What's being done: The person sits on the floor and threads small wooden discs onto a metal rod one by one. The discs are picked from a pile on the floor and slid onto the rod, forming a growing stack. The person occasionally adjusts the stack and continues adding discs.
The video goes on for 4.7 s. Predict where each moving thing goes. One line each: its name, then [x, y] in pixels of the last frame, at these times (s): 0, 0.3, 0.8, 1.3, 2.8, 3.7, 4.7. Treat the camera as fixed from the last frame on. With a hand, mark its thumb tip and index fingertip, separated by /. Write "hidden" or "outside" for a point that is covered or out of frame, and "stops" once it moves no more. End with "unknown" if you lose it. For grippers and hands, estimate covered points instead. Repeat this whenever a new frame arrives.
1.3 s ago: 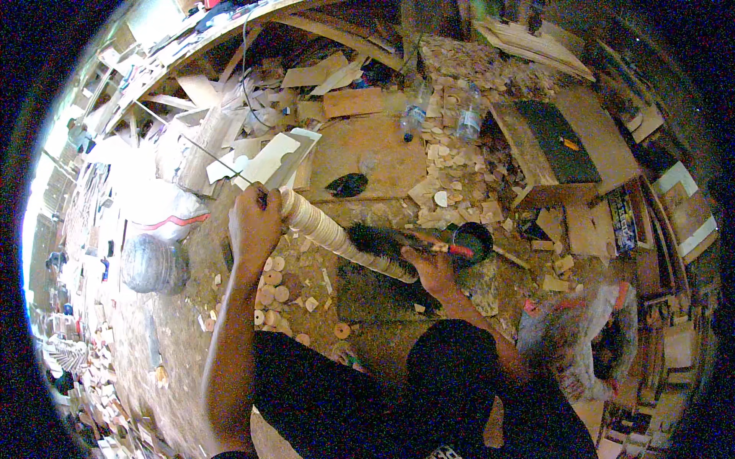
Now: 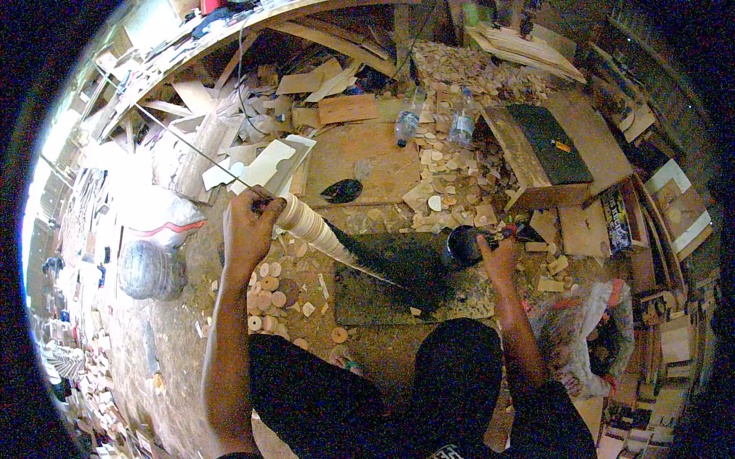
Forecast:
red-handled paintbrush: [495, 238] [489, 236] [491, 237] [502, 242] [428, 256] [441, 279] [447, 281]
left hand: [282, 202]/[272, 206] [282, 198]/[272, 204] [289, 197]/[285, 201] [294, 193]/[284, 198] [274, 191]/[267, 204] stops
right hand: [477, 236]/[494, 236] [473, 241]/[488, 237] [474, 239]/[495, 234] [488, 238]/[508, 238] [402, 266]/[407, 254] [428, 280]/[436, 274] [430, 278]/[436, 273]

